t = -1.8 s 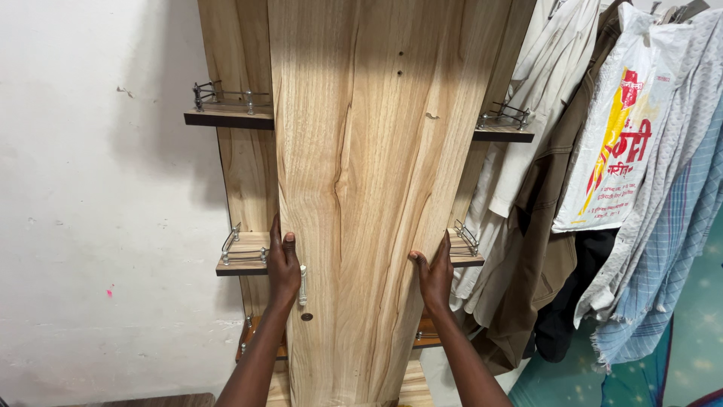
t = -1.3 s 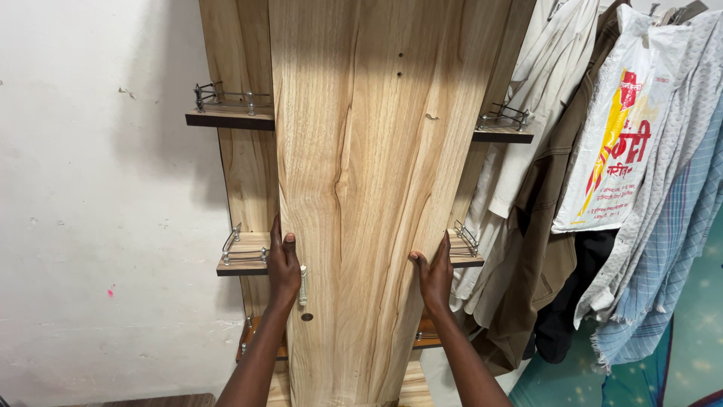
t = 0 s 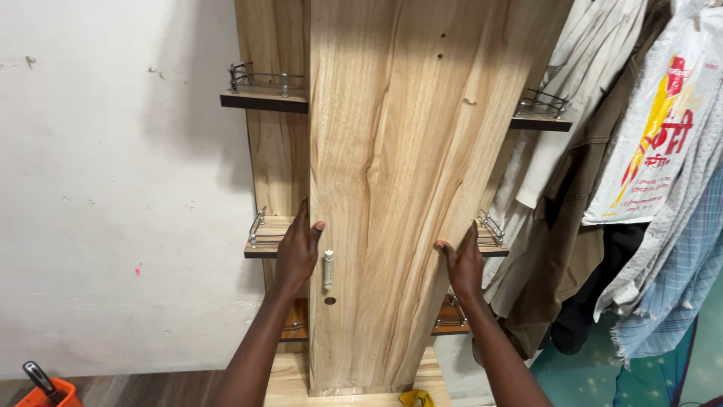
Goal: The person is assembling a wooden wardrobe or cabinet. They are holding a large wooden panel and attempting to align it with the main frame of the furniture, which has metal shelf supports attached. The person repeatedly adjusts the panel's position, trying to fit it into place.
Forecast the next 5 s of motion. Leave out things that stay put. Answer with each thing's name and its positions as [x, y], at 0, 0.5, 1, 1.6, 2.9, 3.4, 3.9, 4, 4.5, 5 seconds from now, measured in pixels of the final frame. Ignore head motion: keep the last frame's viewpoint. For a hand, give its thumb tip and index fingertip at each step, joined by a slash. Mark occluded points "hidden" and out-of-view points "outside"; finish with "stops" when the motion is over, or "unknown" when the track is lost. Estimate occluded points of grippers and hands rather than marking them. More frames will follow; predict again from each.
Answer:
left hand: [321, 223]/[307, 200] [320, 237]/[311, 219] [304, 252]/[302, 233] [295, 250]/[294, 233] [280, 165]/[266, 164] [277, 152]/[274, 165] [274, 154]/[270, 178] [275, 155]/[264, 180] [279, 160]/[271, 185] [275, 158]/[271, 178]
right hand: [438, 243]/[473, 221] [437, 249]/[477, 235] [404, 278]/[430, 259] [418, 279]/[439, 264] [520, 192]/[512, 193] [476, 185]/[486, 177] [478, 186]/[481, 181] [483, 183]/[483, 183] [489, 184]/[484, 189] [488, 187]/[492, 187]

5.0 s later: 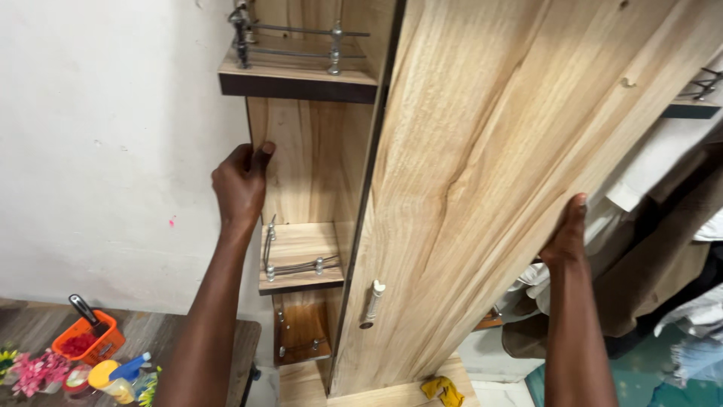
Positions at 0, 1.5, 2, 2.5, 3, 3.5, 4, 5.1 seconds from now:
tall wooden cabinet with side shelves: [479, 200] [464, 191] [473, 201] [467, 203] [478, 204] [484, 216] [480, 214] [466, 204]
left hand: [269, 141]/[262, 170] [275, 123]/[269, 148] [282, 131]/[274, 155] [268, 140]/[257, 167] [268, 135]/[256, 163] [261, 137]/[258, 150] [252, 135]/[257, 142] [260, 128]/[264, 140]
right hand: [575, 201]/[561, 186] [545, 218]/[552, 188] [546, 225]/[550, 195] [545, 220]/[541, 195] [561, 214]/[550, 184] [599, 226]/[577, 185] [586, 230]/[574, 199] [550, 250]/[563, 215]

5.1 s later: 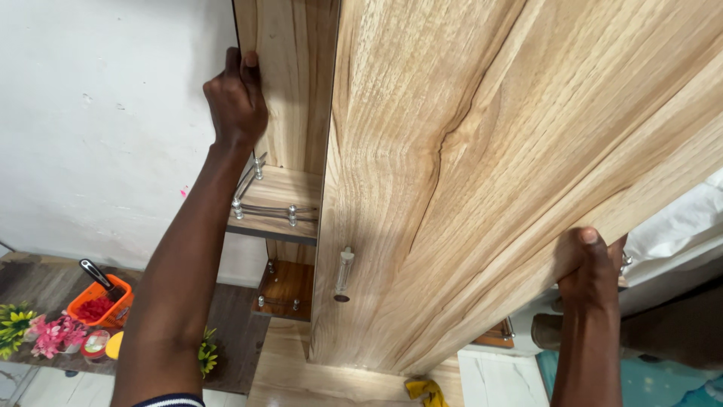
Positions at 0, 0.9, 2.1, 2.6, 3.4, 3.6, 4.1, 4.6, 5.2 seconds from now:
tall wooden cabinet with side shelves: [478, 162] [486, 178] [457, 174] [460, 173] [473, 161] [464, 157] [453, 171] [455, 158] [455, 156]
left hand: [245, 52]/[253, 70] [255, 59]/[261, 72] [256, 61]/[258, 69] [258, 58]/[256, 70] [252, 53]/[251, 66] [253, 51]/[250, 61] [248, 58]/[249, 66] [249, 62]/[255, 74] [244, 80]/[247, 91]
right hand: [582, 232]/[609, 193] [582, 246]/[627, 213] [568, 233]/[609, 194] [564, 233]/[603, 194] [565, 226]/[605, 186] [561, 229]/[599, 191] [565, 227]/[606, 188] [585, 215]/[610, 197] [587, 219]/[616, 199]

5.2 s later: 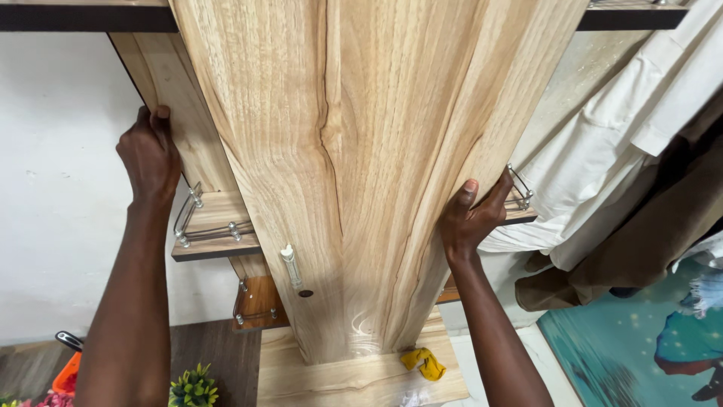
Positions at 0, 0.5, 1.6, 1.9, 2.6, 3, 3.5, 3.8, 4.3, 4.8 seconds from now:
tall wooden cabinet with side shelves: [361, 148] [356, 142] [357, 143] [367, 142] [365, 151] [362, 153] [357, 151] [360, 153] [365, 156] [384, 196]
left hand: [157, 112]/[164, 122] [147, 104]/[164, 115] [136, 105]/[144, 99] [146, 101]/[154, 101] [162, 101]/[171, 111] [161, 99]/[170, 105] [156, 98]/[168, 101] [161, 97]/[169, 102] [125, 115]/[121, 107] [260, 234]/[223, 187]
right hand: [472, 181]/[499, 160] [478, 181]/[504, 158] [475, 185]/[500, 161] [477, 182]/[501, 162] [476, 193]/[500, 174] [471, 195]/[498, 176] [468, 191]/[493, 175] [470, 195]/[498, 179] [468, 193]/[503, 173] [478, 200]/[505, 176]

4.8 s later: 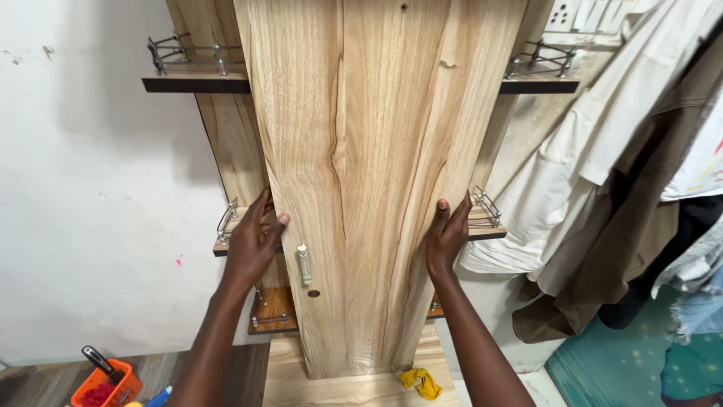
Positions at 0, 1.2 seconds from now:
left hand: [289, 216]/[265, 189] [232, 328]/[251, 289]
right hand: [443, 200]/[466, 187] [343, 300]/[329, 284]

